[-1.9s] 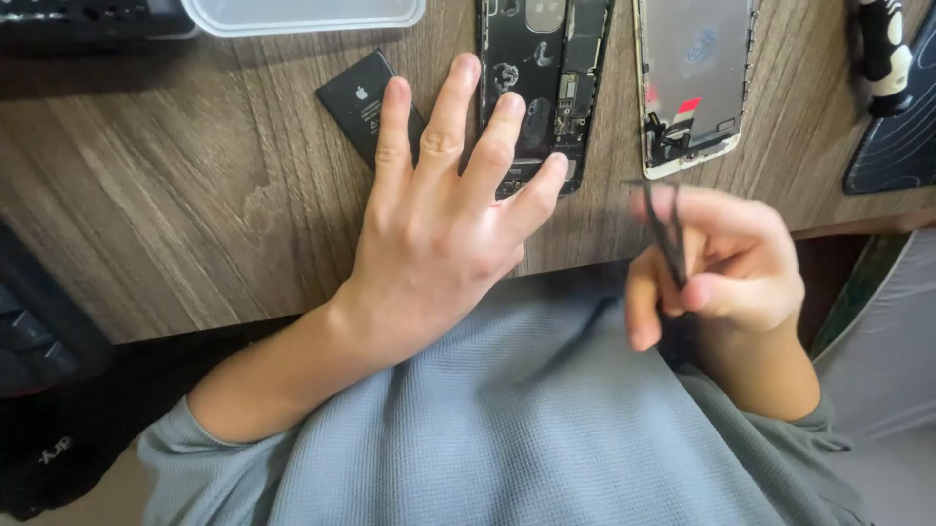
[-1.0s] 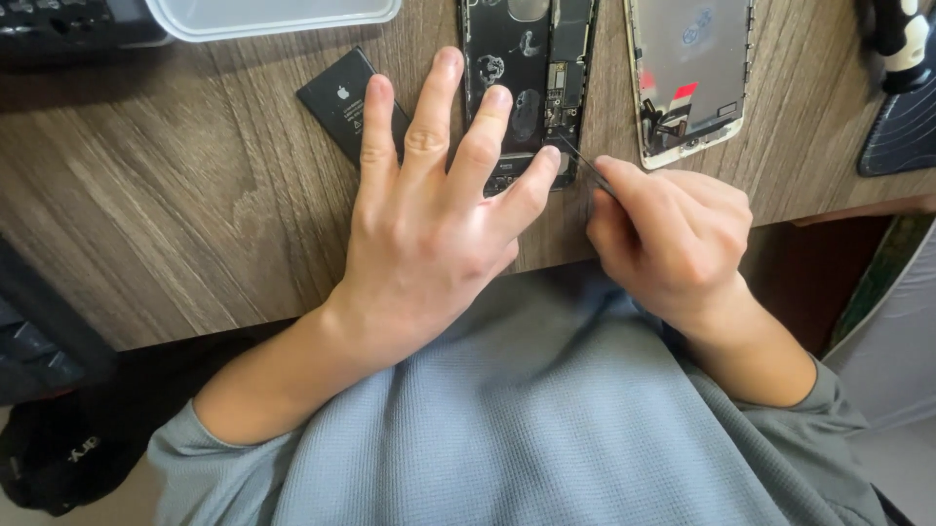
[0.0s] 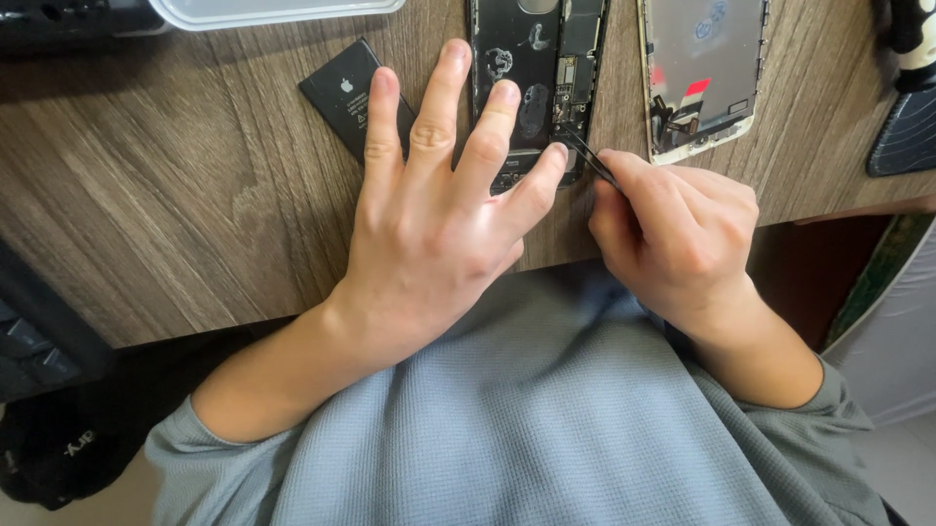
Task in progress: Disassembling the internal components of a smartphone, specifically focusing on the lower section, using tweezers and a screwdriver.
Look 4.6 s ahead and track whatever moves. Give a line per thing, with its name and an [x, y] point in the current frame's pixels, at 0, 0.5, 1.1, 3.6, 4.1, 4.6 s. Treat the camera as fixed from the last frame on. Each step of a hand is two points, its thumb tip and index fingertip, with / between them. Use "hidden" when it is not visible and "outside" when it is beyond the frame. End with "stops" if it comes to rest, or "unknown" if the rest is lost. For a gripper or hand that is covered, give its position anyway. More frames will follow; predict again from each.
black curved tweezers: [600, 167] [599, 167] [599, 167] hidden hidden outside
left hand: [533, 160]/[558, 152] [533, 160]/[557, 150] [536, 161]/[557, 153] [473, 174]/[535, 161] [474, 178]/[535, 161] [488, 185]/[543, 160]

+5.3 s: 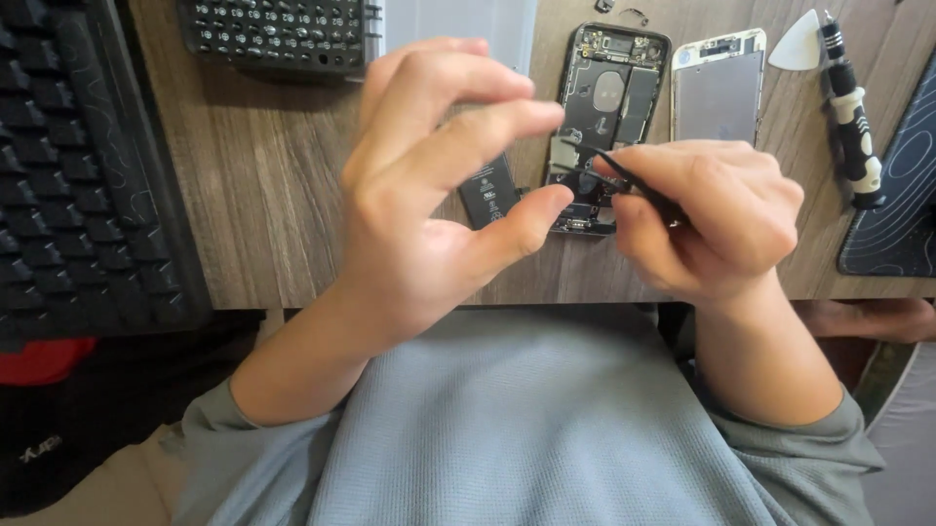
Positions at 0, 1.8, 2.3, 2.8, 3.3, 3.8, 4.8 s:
black curved tweezers: [643, 190] [825, 187] [675, 254] [702, 192] [680, 188] [674, 184] [689, 206]
left hand: [570, 175]/[551, 124] [537, 15]/[507, 1] [581, 224]/[605, 173] [575, 228]/[579, 190] [568, 226]/[575, 190] stops
right hand: [624, 188]/[619, 165] [827, 205]/[771, 175] [671, 250]/[672, 237] [710, 180]/[705, 176] [684, 177]/[680, 174] [682, 179]/[671, 179] [690, 184]/[694, 200]

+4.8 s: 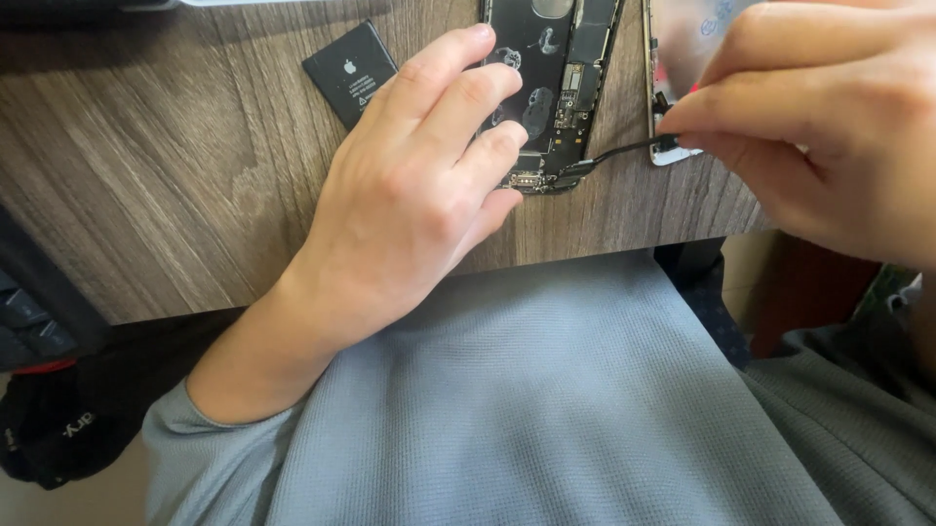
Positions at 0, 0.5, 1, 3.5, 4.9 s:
black curved tweezers: [665, 140] [655, 171] [650, 213] hidden outside
small black and silver speaker module: [575, 171] [564, 185] [572, 196] outside outside
left hand: [511, 180]/[498, 140] [513, 181]/[500, 139] [515, 173]/[503, 137] [513, 214]/[496, 174] [520, 204]/[501, 166]
right hand: [666, 110]/[673, 130] [709, 147]/[677, 152] [707, 204]/[693, 204] outside outside

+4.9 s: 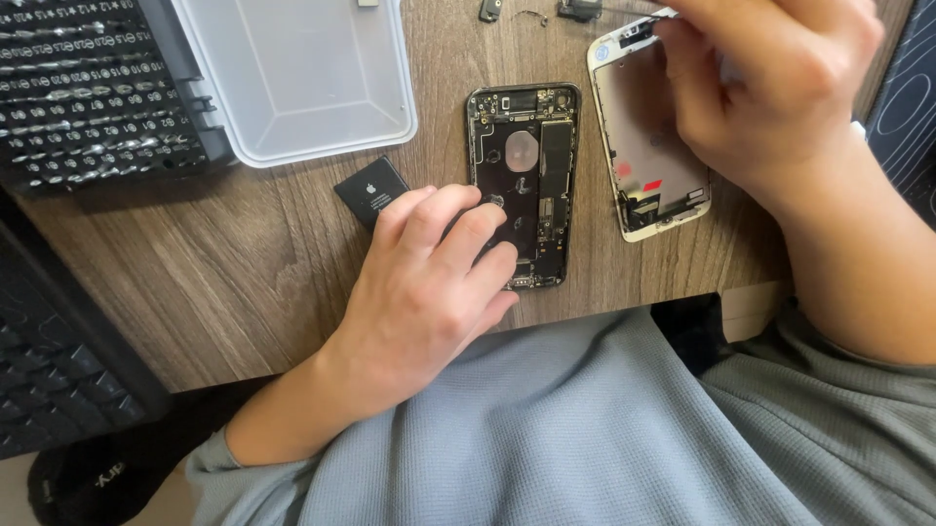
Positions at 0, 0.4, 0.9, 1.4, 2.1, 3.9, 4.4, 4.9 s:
black curved tweezers: [658, 16] [655, 30] [654, 290] [621, 295] [596, 305] [721, 213] stops
black and white screwdriver: [827, 129] [827, 129] [827, 129] [827, 129] hidden hidden hidden [678, 314]
left hand: [511, 285]/[491, 262] [512, 287]/[500, 259] [516, 289]/[507, 249] [512, 290]/[503, 248] [503, 288]/[500, 244] [494, 288]/[494, 257] [490, 277]/[494, 257] [495, 277]/[491, 258]
right hand: [690, 4]/[675, 21] [705, 29]/[674, 28] [656, 289]/[655, 256] [635, 286]/[629, 270] [615, 297]/[609, 281] unknown

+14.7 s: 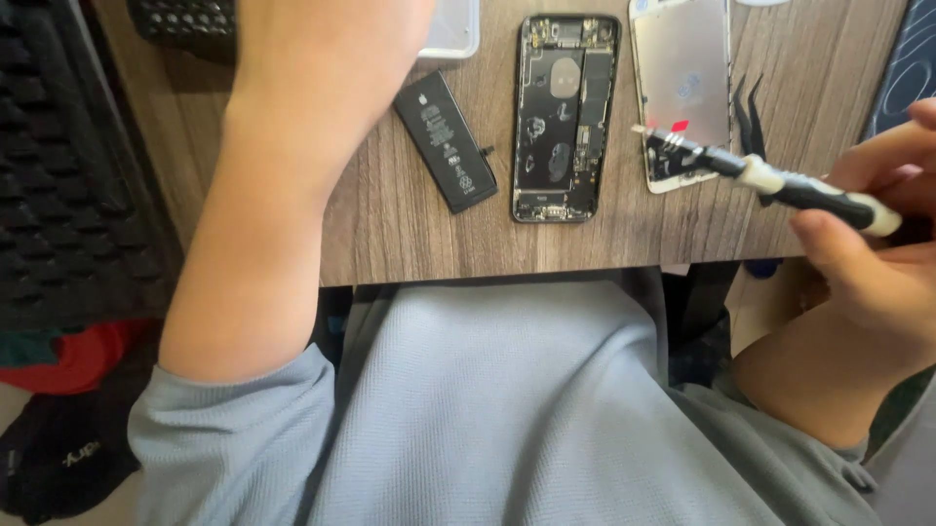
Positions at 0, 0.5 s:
left hand: outside/[398, 22] [532, 211]/[539, 157]

